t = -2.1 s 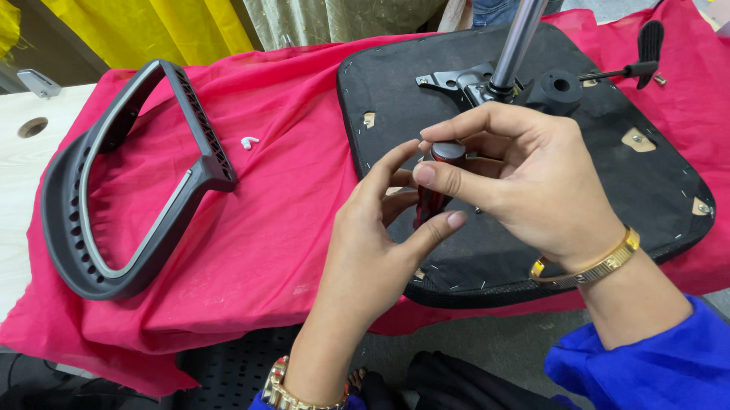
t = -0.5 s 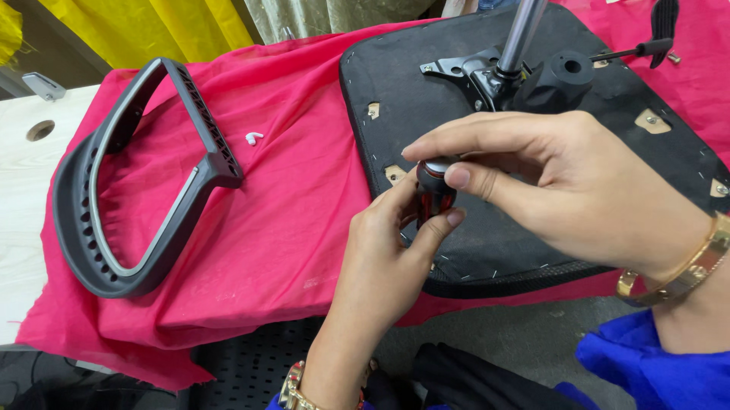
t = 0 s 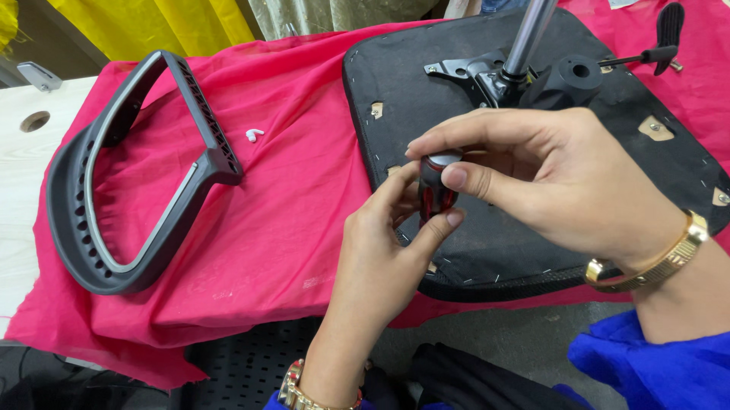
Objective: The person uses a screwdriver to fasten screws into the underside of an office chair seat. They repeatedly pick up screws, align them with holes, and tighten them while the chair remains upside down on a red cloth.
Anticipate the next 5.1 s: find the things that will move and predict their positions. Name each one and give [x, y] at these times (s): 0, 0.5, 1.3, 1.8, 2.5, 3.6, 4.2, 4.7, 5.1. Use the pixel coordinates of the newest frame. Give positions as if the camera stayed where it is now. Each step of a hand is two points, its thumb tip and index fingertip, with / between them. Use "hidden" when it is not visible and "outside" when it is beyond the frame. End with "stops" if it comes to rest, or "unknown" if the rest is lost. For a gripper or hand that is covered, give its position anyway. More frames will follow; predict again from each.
red and black screwdriver: [433, 203] [421, 203] [434, 197] [432, 202] [434, 202] [442, 205] [432, 212] [452, 210] [462, 214]
left hand: [457, 215]/[436, 177] [450, 209]/[421, 202] [462, 202]/[444, 170] [468, 210]/[447, 183] [469, 202]/[447, 165] [467, 204]/[455, 182] [463, 203]/[445, 195] [475, 198]/[453, 184] [487, 205]/[462, 170]
right hand: [449, 179]/[421, 148] [429, 176]/[414, 134] [454, 156]/[429, 134] [452, 162]/[436, 133] [459, 169]/[432, 145] [465, 173]/[434, 149] [452, 183]/[447, 142] [467, 174]/[464, 145] [473, 186]/[454, 153]

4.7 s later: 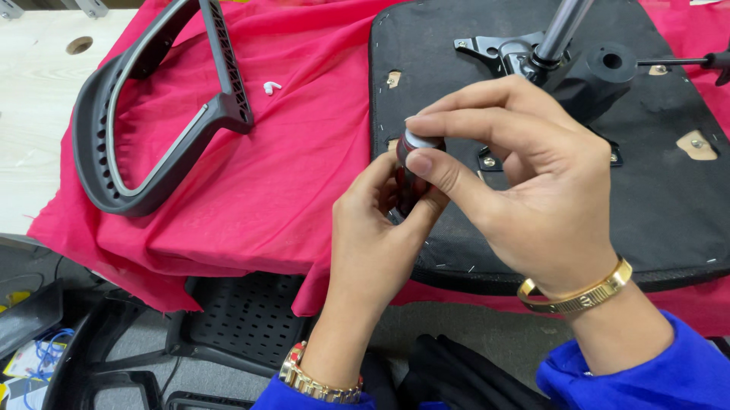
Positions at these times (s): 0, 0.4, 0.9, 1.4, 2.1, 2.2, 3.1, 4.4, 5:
red and black screwdriver: [412, 188] [417, 194] [413, 195] [401, 188] [409, 176] [407, 177] [407, 179] [413, 172] [403, 172]
silver screw: hidden hidden hidden hidden [392, 243] [389, 243] [395, 246] [383, 240] [376, 230]
left hand: [445, 182]/[428, 165] [451, 190]/[436, 150] [448, 189]/[430, 144] [438, 181]/[432, 143] [441, 179]/[443, 159] [441, 183]/[442, 160] [442, 177]/[437, 169] [343, 192]/[358, 167] [396, 173]/[382, 134]
right hand: [421, 150]/[422, 119] [421, 163]/[407, 126] [411, 171]/[411, 125] [408, 165]/[405, 123] [437, 146]/[416, 119] [423, 148]/[413, 111] [424, 144]/[397, 115] [432, 135]/[436, 101] [417, 131]/[397, 103]

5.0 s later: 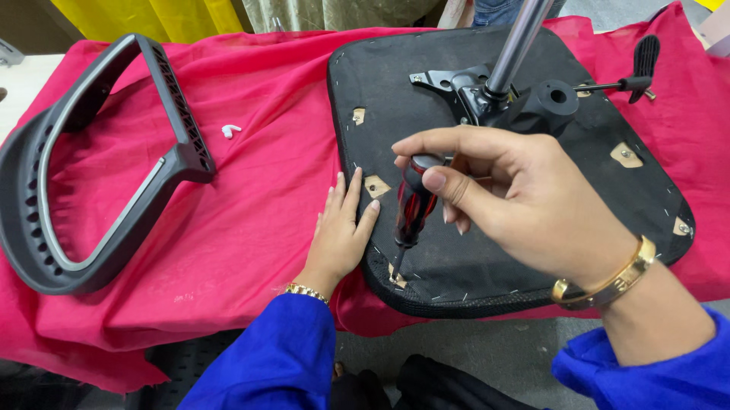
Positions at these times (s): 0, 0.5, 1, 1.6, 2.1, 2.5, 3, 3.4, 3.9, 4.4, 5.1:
red and black screwdriver: [411, 216] [419, 222] [405, 229] [399, 233] [408, 228] [399, 230] [419, 222] [420, 218] [426, 229] [605, 166] [484, 169]
left hand: [377, 206]/[356, 169] [375, 206]/[354, 170] [375, 204]/[355, 167] [374, 205]/[353, 169] [376, 204]/[354, 168] [373, 204]/[352, 168] [366, 199]/[332, 174] [326, 214]/[330, 203] [399, 195]/[407, 181] [448, 197]/[441, 189] [376, 181]/[381, 170]
right hand: [422, 177]/[395, 151] [414, 192]/[419, 166] [407, 207]/[413, 174] [411, 222]/[368, 190] [412, 200]/[422, 171] [406, 215]/[370, 179] [426, 195]/[441, 161] [429, 217]/[425, 151] [425, 236]/[450, 167] [640, 149]/[689, 114] [495, 157]/[529, 112]

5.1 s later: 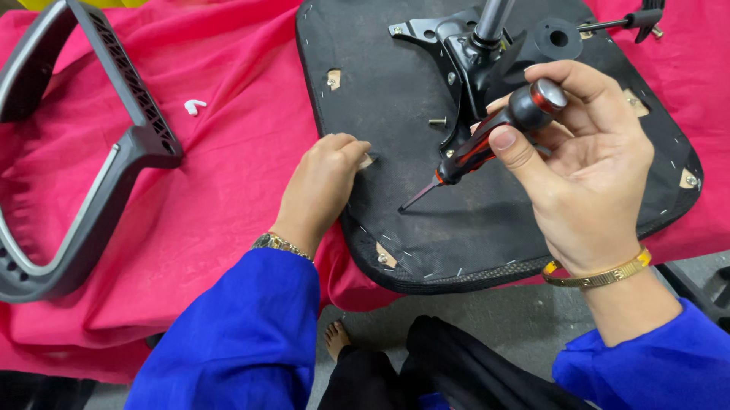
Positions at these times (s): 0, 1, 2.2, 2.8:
red and black screwdriver: [479, 146] [413, 102] [404, 47] [389, 60]
left hand: [360, 159]/[366, 146] [366, 162]/[364, 147] [364, 152]/[346, 121] [360, 150]/[356, 136]
right hand: [493, 132]/[534, 73] [431, 82]/[478, 16] [419, 33]/outside [406, 42]/outside

